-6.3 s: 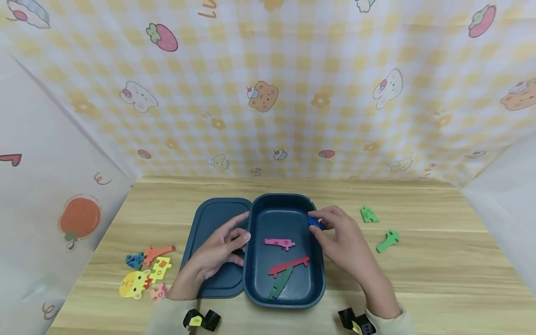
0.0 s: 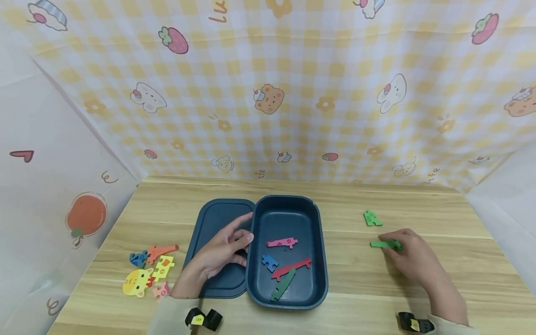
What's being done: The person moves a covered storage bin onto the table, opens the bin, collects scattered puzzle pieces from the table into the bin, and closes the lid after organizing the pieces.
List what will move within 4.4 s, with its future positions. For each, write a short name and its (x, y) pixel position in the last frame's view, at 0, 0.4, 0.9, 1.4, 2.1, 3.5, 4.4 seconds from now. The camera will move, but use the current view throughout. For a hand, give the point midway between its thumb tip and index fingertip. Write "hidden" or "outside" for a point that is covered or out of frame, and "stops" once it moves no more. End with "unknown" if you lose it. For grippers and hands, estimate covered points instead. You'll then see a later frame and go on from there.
long light green puzzle piece: (385, 245) (387, 242) (388, 238) (383, 236) (380, 230) (364, 223) (338, 216)
right hand: (380, 247) (383, 245) (382, 239) (378, 236) (377, 232) (357, 222) (329, 213)

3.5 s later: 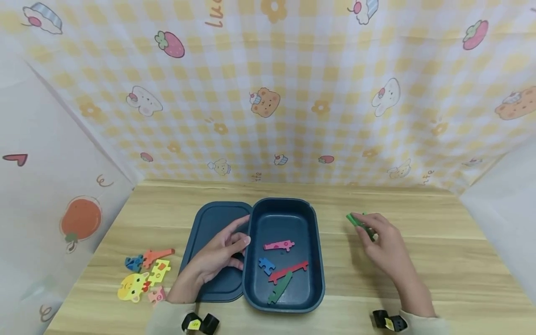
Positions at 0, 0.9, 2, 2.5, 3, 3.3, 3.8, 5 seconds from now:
long light green puzzle piece: (360, 225) (334, 218) (308, 227) (295, 234) (288, 244) (294, 247) stops
right hand: (353, 224) (325, 215) (298, 226) (288, 234) (285, 236) (288, 233) (310, 219) (363, 208)

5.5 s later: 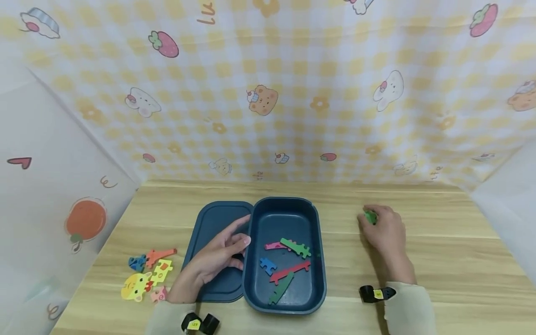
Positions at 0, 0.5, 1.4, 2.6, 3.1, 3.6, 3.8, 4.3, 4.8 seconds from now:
short light green puzzle piece: (370, 218) (372, 218) (373, 213) (364, 202) (348, 204) (332, 206) (325, 209) (310, 215) (300, 223)
right hand: (361, 212) (369, 216) (369, 212) (359, 203) (341, 205) (324, 208) (318, 211) (302, 218) (291, 226)

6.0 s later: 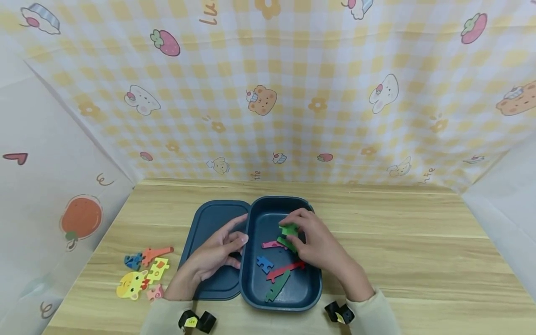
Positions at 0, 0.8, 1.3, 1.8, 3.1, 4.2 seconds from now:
right hand: (280, 233) (278, 233) (304, 220) (310, 229) (314, 234) (312, 234)

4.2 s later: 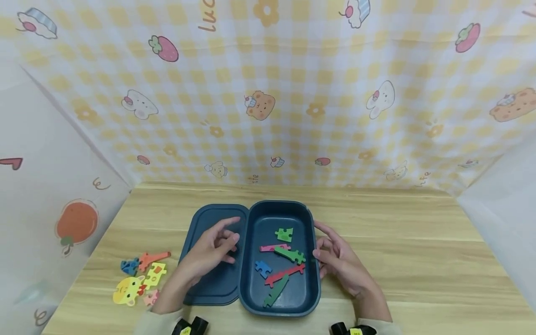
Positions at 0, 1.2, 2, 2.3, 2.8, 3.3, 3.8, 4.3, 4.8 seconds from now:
long orange puzzle piece: (152, 258) (152, 258) (156, 255) (157, 255) (154, 256) (152, 253) (152, 250) (161, 247) (175, 240)
left hand: (235, 228) (162, 252) (159, 255) (155, 254) (150, 257) (150, 256) (148, 253) (155, 250) (170, 241)

